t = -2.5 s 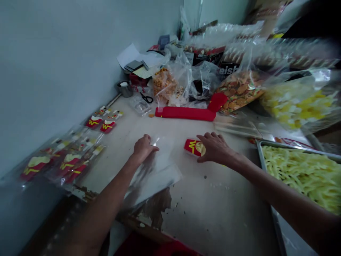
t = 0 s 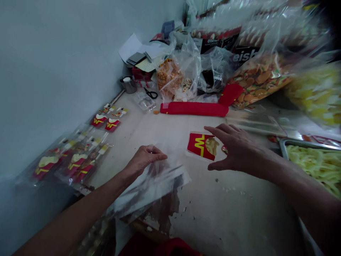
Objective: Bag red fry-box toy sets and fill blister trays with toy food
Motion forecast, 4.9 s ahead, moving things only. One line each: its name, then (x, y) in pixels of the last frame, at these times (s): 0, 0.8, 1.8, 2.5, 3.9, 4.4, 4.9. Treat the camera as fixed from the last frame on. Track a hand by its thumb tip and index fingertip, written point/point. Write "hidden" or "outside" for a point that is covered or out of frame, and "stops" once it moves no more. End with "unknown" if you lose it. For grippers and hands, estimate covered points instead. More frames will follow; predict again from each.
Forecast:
red fry-box toy set in blister tray: (212, 147) (202, 149) (173, 167) (167, 167) (71, 164) (69, 163) (69, 163)
clear plastic sleeve bag: (149, 179) (156, 181) (148, 180) (164, 166) (71, 164) (69, 163) (69, 163)
clear plastic sleeve bag: hidden hidden hidden hidden hidden (147, 157) (140, 168)
left hand: (168, 157)/(163, 157) (180, 163)/(171, 150) (164, 155)/(170, 149) (169, 180)/(174, 180) (101, 158)/(97, 148) (157, 149)/(152, 140) (147, 150)/(146, 150)
right hand: (207, 163)/(205, 128) (201, 162)/(200, 131) (168, 182)/(174, 158) (171, 193)/(187, 164) (173, 133)/(175, 131) (139, 112)/(131, 109) (126, 129)/(113, 124)

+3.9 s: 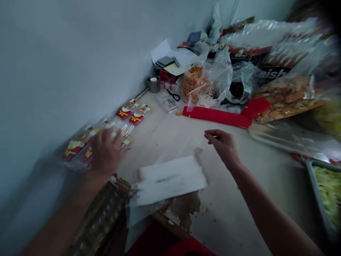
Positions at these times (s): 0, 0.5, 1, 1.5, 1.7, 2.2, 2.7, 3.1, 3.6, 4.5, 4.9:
red fry-box toy set in blister tray: (139, 116) (139, 116) (144, 118) (177, 107) (205, 129) (236, 143) (231, 142) (226, 143) (223, 146) (214, 171) (196, 157)
clear plastic sleeve bag: hidden (169, 155) (165, 166) (154, 154) (152, 154) (176, 172) (171, 176) (169, 175) (171, 176) (173, 174) (169, 169)
left hand: (134, 146)/(130, 136) (179, 147)/(174, 139) (170, 146)/(169, 147) (166, 140)/(162, 138) (175, 140)/(169, 142) (195, 146)/(187, 145) (199, 154)/(191, 151) (198, 157)/(192, 153) (202, 158)/(196, 150) (199, 163)/(199, 160) (192, 149)/(196, 143)
right hand: (204, 134)/(203, 132) (167, 110)/(159, 106) (149, 124)/(137, 117) (173, 120)/(175, 104) (204, 141)/(200, 119) (232, 155)/(236, 125) (227, 151)/(237, 122) (223, 151)/(230, 121) (222, 156)/(225, 128) (220, 186)/(208, 155) (192, 172)/(204, 148)

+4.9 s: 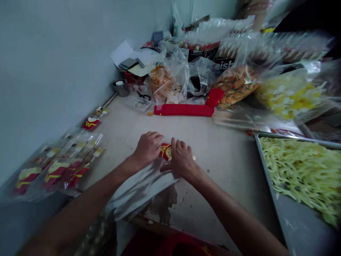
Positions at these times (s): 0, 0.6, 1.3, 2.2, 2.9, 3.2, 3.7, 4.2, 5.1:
red fry-box toy set in blister tray: (172, 153) (174, 154) (162, 149) (151, 129) (135, 125) stops
red fry-box toy set in blister tray: (94, 120) (94, 120) (94, 120) (94, 120) (94, 120) (94, 122) (108, 103) (185, 122) (201, 121)
clear plastic sleeve bag: (147, 171) (167, 154) (162, 149) (151, 129) (133, 125) stops
clear plastic sleeve bag: hidden hidden hidden hidden hidden (138, 166) (123, 145) (131, 145) (155, 148)
left hand: (162, 146)/(166, 140) (165, 150)/(168, 143) (171, 152)/(172, 154) (154, 161)/(146, 151) (154, 158)/(151, 145) (140, 157)/(142, 152) (117, 131)/(122, 135) (137, 129)/(136, 130) (171, 132)/(166, 135)
right hand: (166, 168)/(174, 143) (180, 175)/(188, 155) (177, 165)/(183, 150) (167, 133)/(172, 135) (145, 112)/(144, 114) (98, 122)/(82, 118) (108, 110)/(97, 98) (185, 132)/(172, 112) (197, 128)/(195, 101)

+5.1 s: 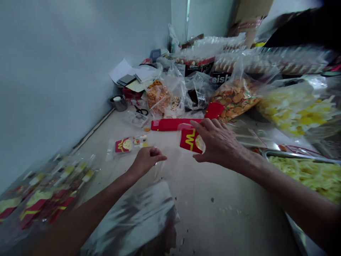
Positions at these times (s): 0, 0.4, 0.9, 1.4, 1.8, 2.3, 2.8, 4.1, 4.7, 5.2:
red fry-box toy set in blister tray: (199, 142) (201, 148) (201, 149) (193, 156) (194, 155) (194, 153) (195, 165) (187, 184) (165, 192) (174, 200)
clear plastic sleeve bag: (149, 176) (145, 186) (152, 198) (149, 191) (148, 193) (143, 193) (135, 194) (144, 199) (134, 212) (166, 206)
left hand: (167, 156)/(162, 159) (165, 161)/(160, 161) (173, 169)/(167, 160) (173, 170)/(167, 155) (168, 174)/(164, 159) (163, 172)/(158, 161) (157, 169)/(153, 173) (166, 176)/(162, 169) (153, 180)/(160, 170) (159, 203)/(161, 192)
right hand: (196, 152)/(192, 123) (197, 160)/(192, 130) (197, 158)/(192, 131) (189, 165)/(186, 138) (191, 163)/(188, 138) (189, 163)/(189, 138) (191, 174)/(188, 147) (189, 196)/(175, 169) (154, 213)/(163, 177) (190, 230)/(195, 200)

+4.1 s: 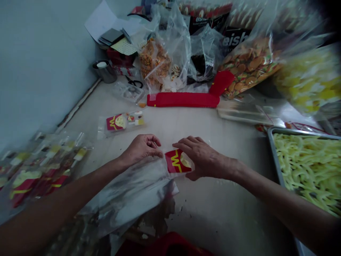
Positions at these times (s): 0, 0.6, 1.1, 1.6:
red fry-box toy set in blister tray: (186, 161) (162, 173) (173, 182) (175, 179)
clear plastic sleeve bag: (141, 176) (131, 188) (165, 181) (172, 179)
left hand: (165, 154)/(160, 147) (151, 158)/(158, 148) (157, 179)/(159, 169) (168, 178)/(170, 178)
right hand: (189, 173)/(174, 147) (153, 189)/(162, 155) (187, 200)/(194, 175) (183, 204)/(197, 177)

